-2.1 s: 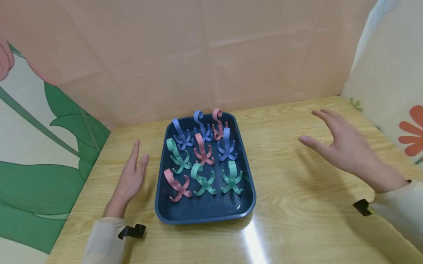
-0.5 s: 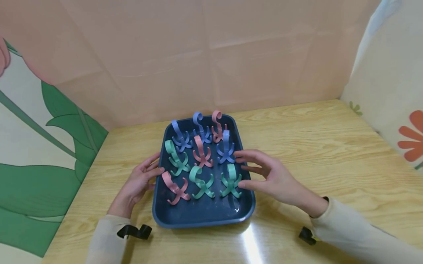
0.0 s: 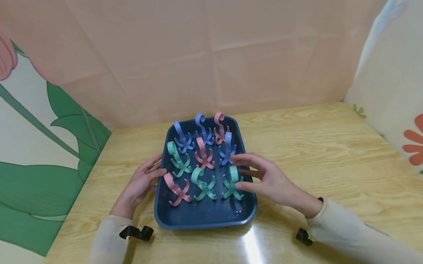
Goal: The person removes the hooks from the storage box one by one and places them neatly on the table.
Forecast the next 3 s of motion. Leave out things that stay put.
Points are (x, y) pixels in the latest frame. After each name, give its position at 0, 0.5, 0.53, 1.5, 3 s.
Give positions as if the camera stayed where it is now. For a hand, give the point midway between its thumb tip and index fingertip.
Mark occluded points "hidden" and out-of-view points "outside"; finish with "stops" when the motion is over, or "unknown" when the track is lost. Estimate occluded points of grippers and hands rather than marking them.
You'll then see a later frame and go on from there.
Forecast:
green plastic hook: (233, 184) (232, 184) (232, 184) (234, 174) (258, 122)
right hand: (242, 172) (238, 176) (238, 175) (243, 163) (266, 107)

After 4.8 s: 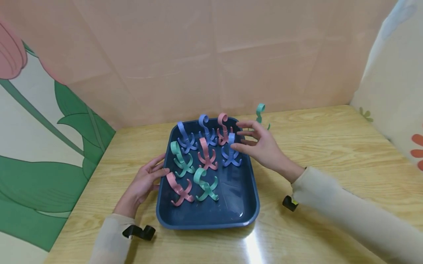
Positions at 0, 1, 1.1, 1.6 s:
right hand: (243, 135) (237, 141) stops

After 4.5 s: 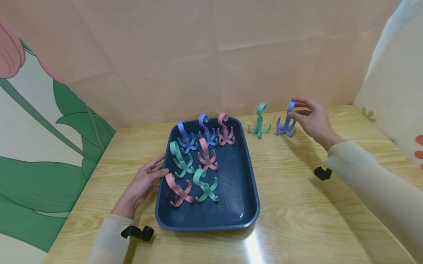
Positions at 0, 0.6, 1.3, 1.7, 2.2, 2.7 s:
right hand: (298, 106) (298, 107) (300, 102) (288, 99) (253, 116) (234, 120)

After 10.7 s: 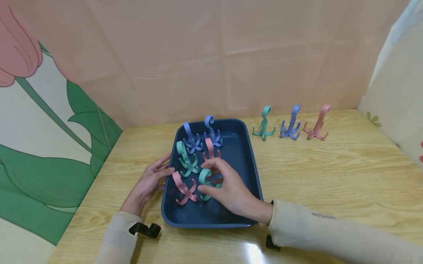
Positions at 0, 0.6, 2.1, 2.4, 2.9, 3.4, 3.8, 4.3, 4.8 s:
green plastic hook: (207, 183) (207, 185) (274, 152) (300, 146) (336, 136) (354, 130) (351, 125) (345, 123) (343, 123)
right hand: (208, 178) (207, 179) (286, 135) (316, 131) (354, 119) (369, 112) (363, 106) (357, 105) (354, 107)

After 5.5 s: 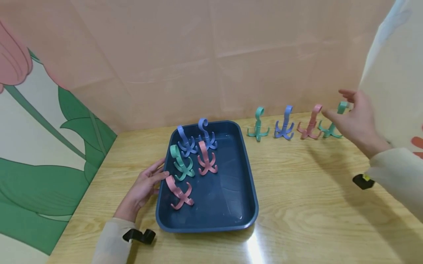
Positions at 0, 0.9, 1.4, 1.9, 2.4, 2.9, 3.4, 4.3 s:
pink plastic hook: (206, 158) (206, 158) (206, 158) (206, 159) (209, 154) (229, 144) (262, 137) (263, 149)
right hand: (340, 98) (231, 139) (212, 147) (208, 148) (212, 142) (235, 130) (270, 123) (271, 135)

